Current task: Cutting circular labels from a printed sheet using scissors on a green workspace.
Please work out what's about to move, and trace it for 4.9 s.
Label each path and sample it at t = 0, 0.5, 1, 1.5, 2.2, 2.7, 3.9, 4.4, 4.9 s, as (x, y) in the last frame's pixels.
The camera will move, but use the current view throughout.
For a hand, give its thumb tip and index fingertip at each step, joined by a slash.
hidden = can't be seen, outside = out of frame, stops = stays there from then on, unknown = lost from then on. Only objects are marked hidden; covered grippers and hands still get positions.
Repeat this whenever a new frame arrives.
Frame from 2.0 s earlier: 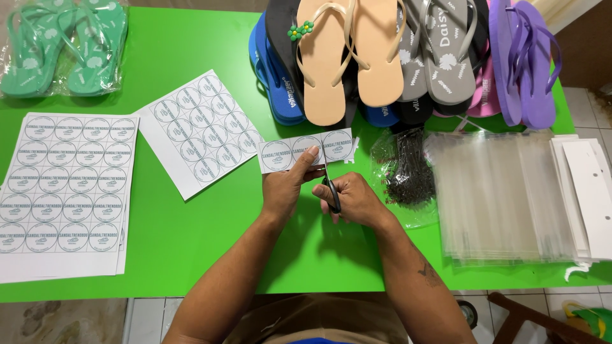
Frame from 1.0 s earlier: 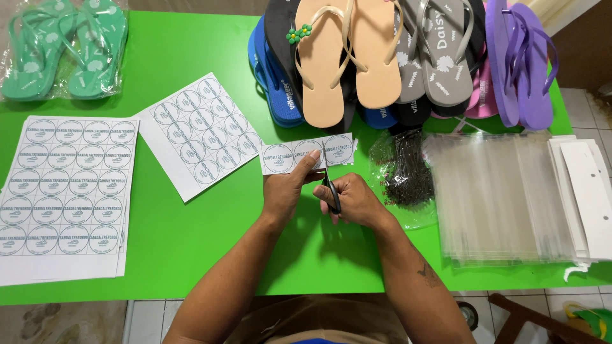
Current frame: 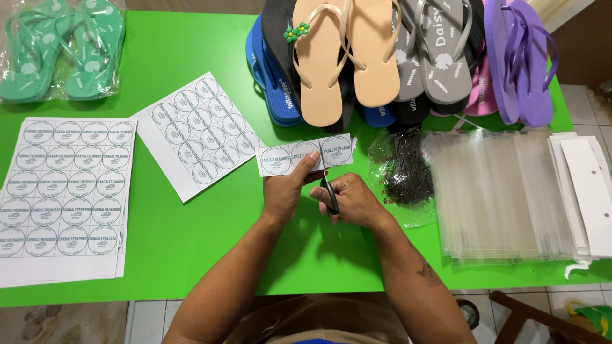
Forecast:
black-handled scissors: (327, 183) (328, 184) (329, 183) (328, 183) (320, 194) (367, 160) (342, 155) (331, 157) (337, 155)
printed label strip: (305, 155) (306, 157) (307, 157) (306, 158) (276, 148) (274, 136) (261, 137) (245, 134) (274, 138)
square printed label: hidden hidden hidden hidden (325, 154) (316, 160) (304, 160) (296, 164) (309, 168)
left hand: (319, 155)/(310, 150) (320, 157)/(310, 150) (321, 157)/(310, 150) (329, 153)/(319, 154) (316, 155)/(302, 141) (309, 159)/(300, 154) (281, 131)/(271, 137) (275, 127)/(267, 126) (306, 148)/(300, 146)
right hand: (309, 190)/(323, 213) (310, 189)/(323, 212) (310, 189)/(323, 212) (310, 188)/(323, 212) (302, 205)/(321, 220) (329, 158)/(350, 143) (316, 159)/(334, 151) (308, 164)/(323, 157) (316, 156)/(335, 150)

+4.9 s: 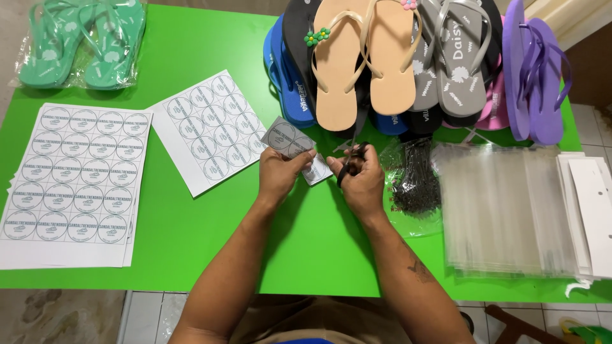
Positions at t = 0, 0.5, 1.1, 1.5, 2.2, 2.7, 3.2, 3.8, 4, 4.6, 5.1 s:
black-handled scissors: (349, 160) (367, 160) (379, 160) (378, 159) (389, 157) (333, 190) stops
printed label strip: (288, 140) (291, 145) (321, 150) (323, 148) (326, 145) (317, 137) (331, 149) stops
left hand: (319, 151)/(312, 149) (331, 155)/(318, 150) (322, 152)/(317, 154) (322, 152)/(317, 152) (320, 150)/(315, 151) (312, 142)/(309, 143) (326, 153)/(321, 156) stops
right hand: (328, 160)/(347, 154) (336, 157)/(353, 149) (352, 155)/(369, 148) (351, 156)/(369, 148) (363, 151)/(378, 146) (320, 199)/(323, 212) (322, 190)/(326, 209) stops

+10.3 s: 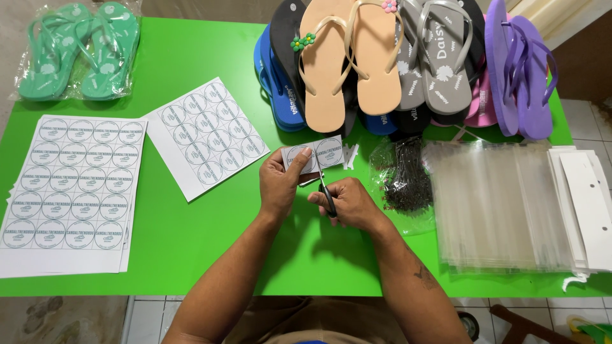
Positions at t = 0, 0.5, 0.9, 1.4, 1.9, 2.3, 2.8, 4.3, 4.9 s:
black-handled scissors: (325, 188) (326, 188) (328, 187) (327, 187) (327, 187) (327, 186) (323, 191) (347, 163) (339, 166)
printed label strip: (313, 155) (314, 158) (319, 164) (316, 164) (309, 165) (305, 165) (303, 166) (271, 149) (270, 149)
square printed label: hidden hidden hidden hidden hidden (338, 160) (333, 161) (305, 163) (300, 168)
left hand: (310, 150)/(308, 151) (313, 151)/(309, 154) (319, 157)/(314, 159) (319, 157)/(315, 159) (319, 156)/(315, 158) (318, 156)/(314, 160) (321, 159)/(310, 158) (287, 139)/(285, 133) (281, 135)/(280, 133)
right hand: (307, 194)/(322, 215) (307, 195)/(322, 214) (310, 192)/(322, 212) (310, 191)/(322, 212) (309, 191)/(321, 211) (309, 191)/(322, 212) (306, 195)/(323, 215) (321, 168)/(340, 158) (317, 173)/(332, 165)

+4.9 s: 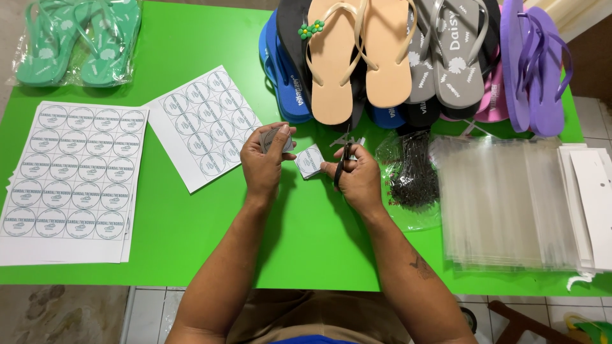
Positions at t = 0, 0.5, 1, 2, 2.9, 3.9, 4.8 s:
black-handled scissors: (344, 160) (354, 156) (357, 158) (362, 161) (336, 184) stops
printed label strip: (274, 140) (296, 152) (320, 169) (325, 148) (315, 145) stops
square printed label: (310, 161) (326, 162) stops
left hand: (287, 126)/(285, 124) (311, 145)/(307, 142) (326, 184)/(324, 138) (329, 148)/(324, 153) (316, 144)/(311, 150) stops
right hand: (322, 166)/(337, 158) (326, 157)/(344, 152) (323, 161)/(346, 142) (333, 162)/(349, 151) (320, 183)/(326, 200) stops

